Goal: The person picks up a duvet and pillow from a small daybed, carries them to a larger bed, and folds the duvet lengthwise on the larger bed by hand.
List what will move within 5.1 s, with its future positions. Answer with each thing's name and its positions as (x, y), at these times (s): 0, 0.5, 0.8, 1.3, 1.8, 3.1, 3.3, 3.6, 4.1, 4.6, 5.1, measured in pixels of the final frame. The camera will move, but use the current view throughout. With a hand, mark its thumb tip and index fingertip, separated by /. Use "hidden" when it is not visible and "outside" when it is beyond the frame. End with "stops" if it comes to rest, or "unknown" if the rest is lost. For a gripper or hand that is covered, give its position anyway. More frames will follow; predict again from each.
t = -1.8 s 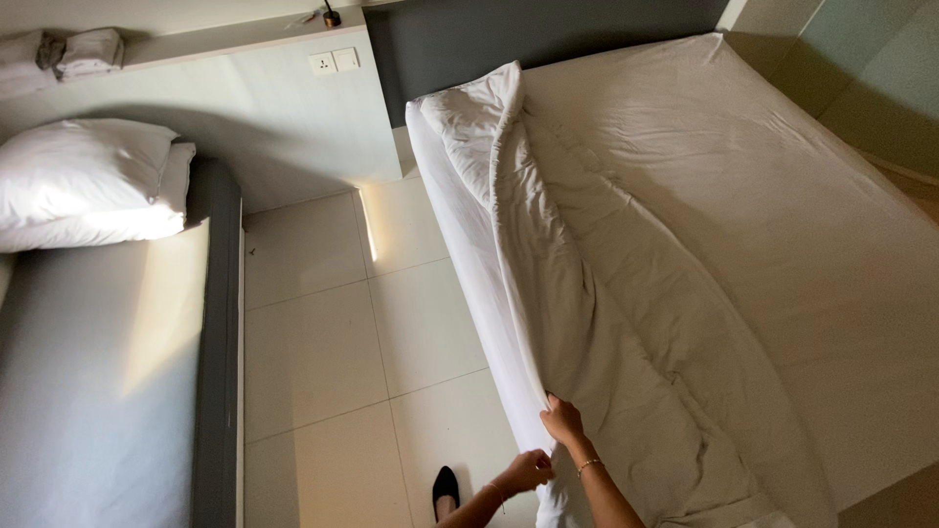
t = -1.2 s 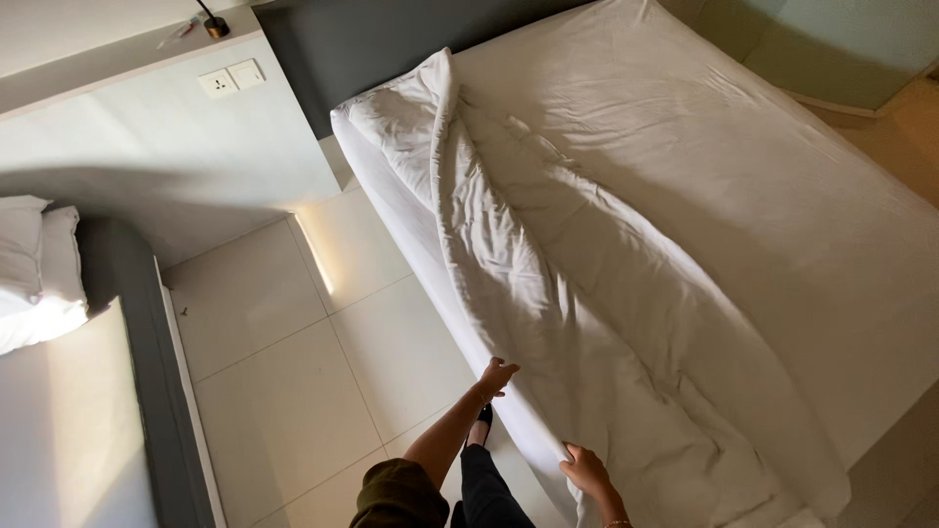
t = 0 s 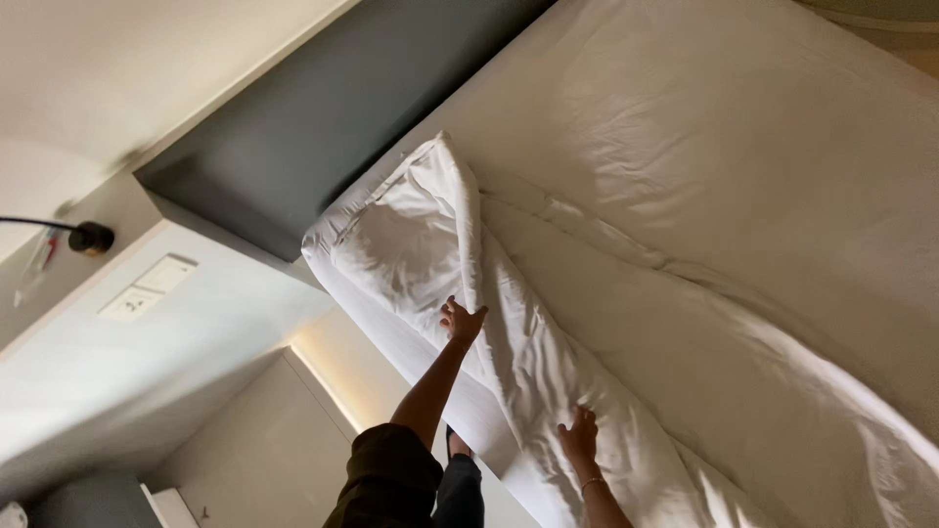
white duvet: (646, 381) (549, 331) (538, 306) (534, 304) (609, 221) (614, 252) (615, 265) (606, 288) (610, 312) (602, 301) (609, 300)
left hand: (485, 308)/(456, 297) (425, 312)/(430, 321) (440, 291)/(428, 307) (457, 273)/(449, 279) (528, 162)/(516, 160) (440, 215)/(435, 220) (387, 254)/(386, 264) (368, 273)/(367, 279) (489, 361)/(477, 316) (521, 393)/(518, 347) (518, 390)/(518, 347)
right hand: (562, 422)/(572, 402) (508, 251)/(543, 219) (491, 214)/(527, 193) (480, 232)/(502, 220) (580, 106)/(584, 109) (458, 269)/(452, 251) (492, 277)/(499, 264) (566, 347)/(599, 327) (563, 364)/(572, 357) (624, 325)/(629, 328) (629, 331)/(627, 339)

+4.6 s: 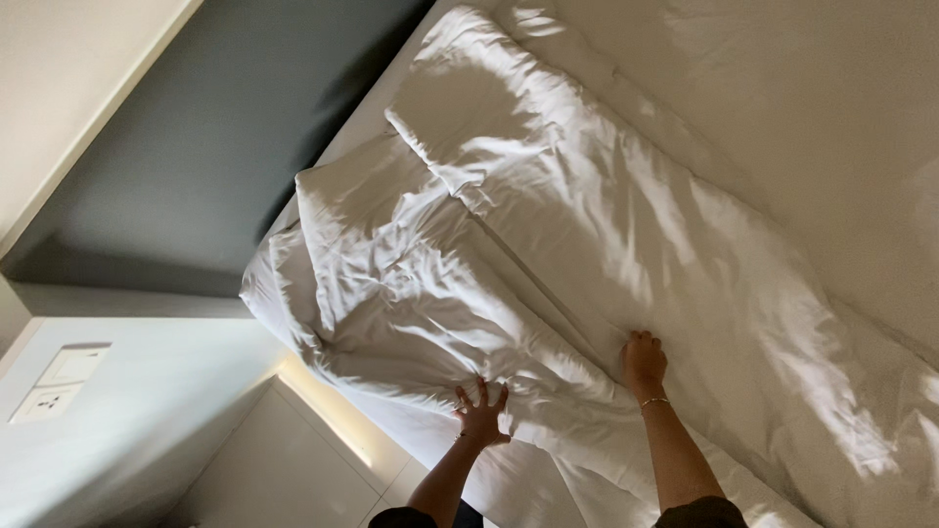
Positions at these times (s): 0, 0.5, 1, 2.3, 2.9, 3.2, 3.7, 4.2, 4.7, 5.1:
white duvet: (602, 301) (614, 303) (631, 339) (652, 339) (698, 434) (659, 491) (654, 512) outside outside outside
left hand: (513, 440)/(505, 384) (512, 433)/(506, 382) (569, 403)/(570, 392) (547, 409)/(555, 404) (547, 409)/(519, 357) (446, 446)/(438, 445) outside outside outside outside
right hand: (624, 342)/(631, 343) (631, 350)/(629, 360) (606, 435)/(607, 448) (721, 404)/(725, 380) outside outside outside outside outside outside

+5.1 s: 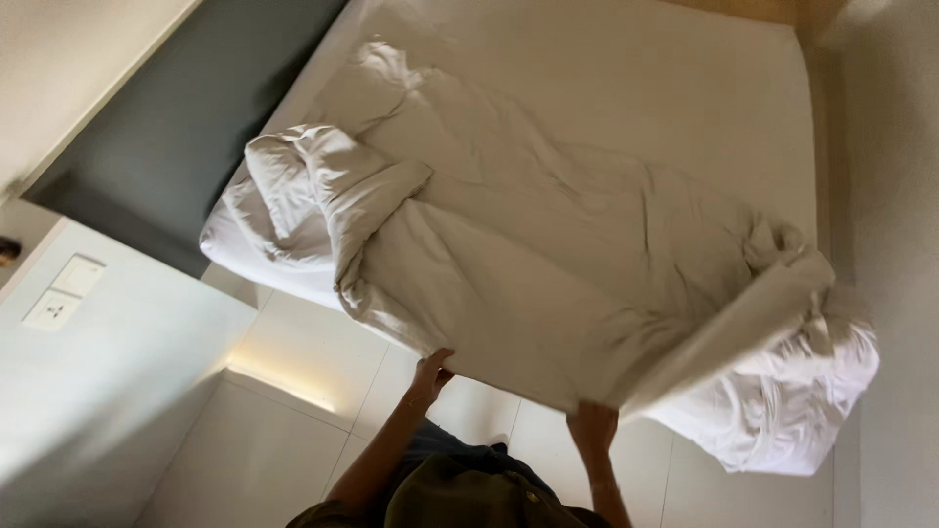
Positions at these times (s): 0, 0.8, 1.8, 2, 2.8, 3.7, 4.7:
white duvet: (536, 271) (474, 250) (433, 219) (423, 221) (397, 217) (426, 232) (503, 246)
left hand: (452, 354)/(451, 357) (400, 374)/(402, 378) (324, 343)/(340, 325) (313, 346)/(332, 331) (245, 278)/(251, 265) (261, 286)/(265, 301) (491, 403)/(487, 394)
right hand: (573, 418)/(573, 423) (368, 334)/(366, 323) (320, 249)/(329, 261) (324, 260)/(348, 270) (229, 334)/(231, 313) (343, 429)/(353, 423) outside/(511, 523)

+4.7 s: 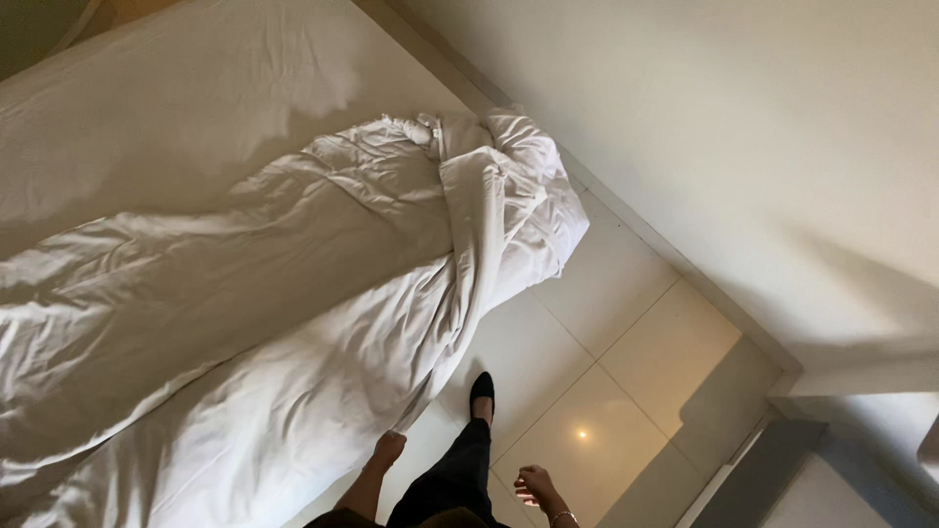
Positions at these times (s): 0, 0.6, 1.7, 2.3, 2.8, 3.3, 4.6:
white duvet: (264, 330) (336, 272) (358, 233) (405, 240) (446, 226) (420, 215) (338, 236)
left hand: (408, 437)/(400, 434) (487, 267)/(454, 262) (553, 216)/(515, 235) (646, 279)/(639, 274) (639, 214)/(589, 209) (607, 238)/(584, 238) (544, 123)/(539, 129)
right hand: (521, 475)/(516, 473) (556, 325)/(551, 323) (575, 249)/(561, 237) (592, 238)/(584, 250) (638, 237)/(632, 236) (613, 179)/(597, 187) (429, 151)/(435, 152)

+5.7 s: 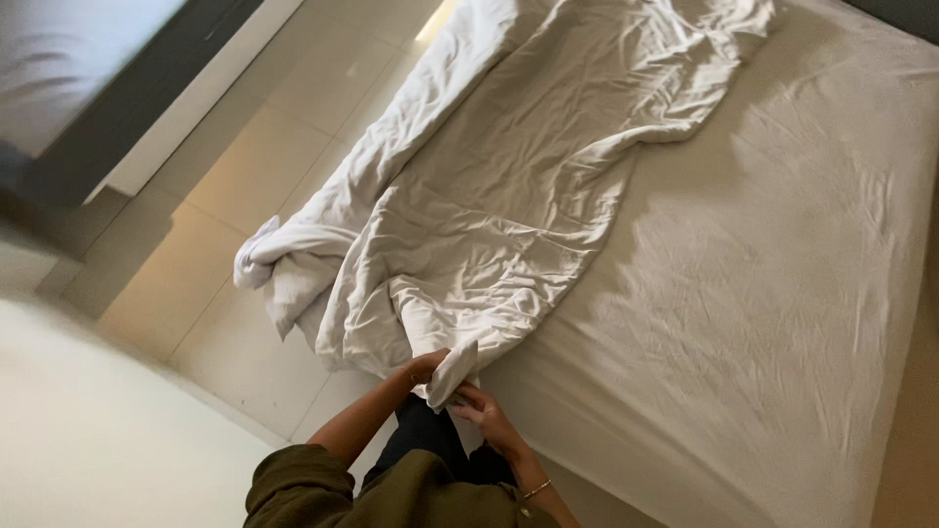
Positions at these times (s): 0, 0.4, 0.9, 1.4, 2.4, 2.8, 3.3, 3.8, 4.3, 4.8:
white duvet: (499, 183) (492, 179) (500, 159) (591, 195) (646, 264) (680, 315) (663, 316) (663, 345) (673, 333) (674, 350)
left hand: (465, 370)/(474, 369) (459, 414)/(460, 404) (446, 426)/(445, 422) (536, 408)/(503, 397) outside outside outside outside outside outside
right hand: (456, 409)/(451, 387) (509, 382)/(508, 350) (512, 339)/(516, 342) (594, 415)/(604, 417) (713, 455)/(705, 453) (734, 488)/(729, 479) (705, 477)/(698, 469) outside (717, 480)/(706, 473) (774, 526)/(767, 525)

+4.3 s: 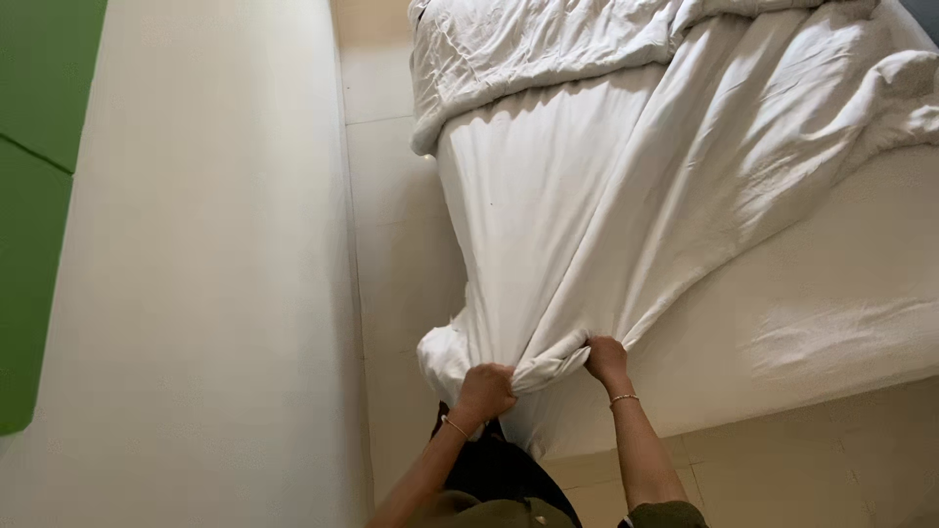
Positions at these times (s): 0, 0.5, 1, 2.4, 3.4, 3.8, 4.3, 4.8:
white duvet: (631, 147) (625, 168) (645, 184) (529, 202) (507, 243) (476, 246) (442, 265) (427, 283)
left hand: (504, 390)/(503, 385) (471, 406)/(463, 405) (488, 401)/(486, 396) (475, 477)/(482, 471) (491, 456)/(490, 454) (463, 451)/(462, 455) (498, 431)/(500, 425) (503, 438)/(507, 452)
right hand: (589, 356)/(586, 352) (601, 411)/(598, 413) (613, 394)/(610, 394) (539, 393)/(536, 398) (547, 392)/(543, 397) (563, 390)/(567, 403) (533, 405)/(532, 402) (553, 393)/(557, 386)

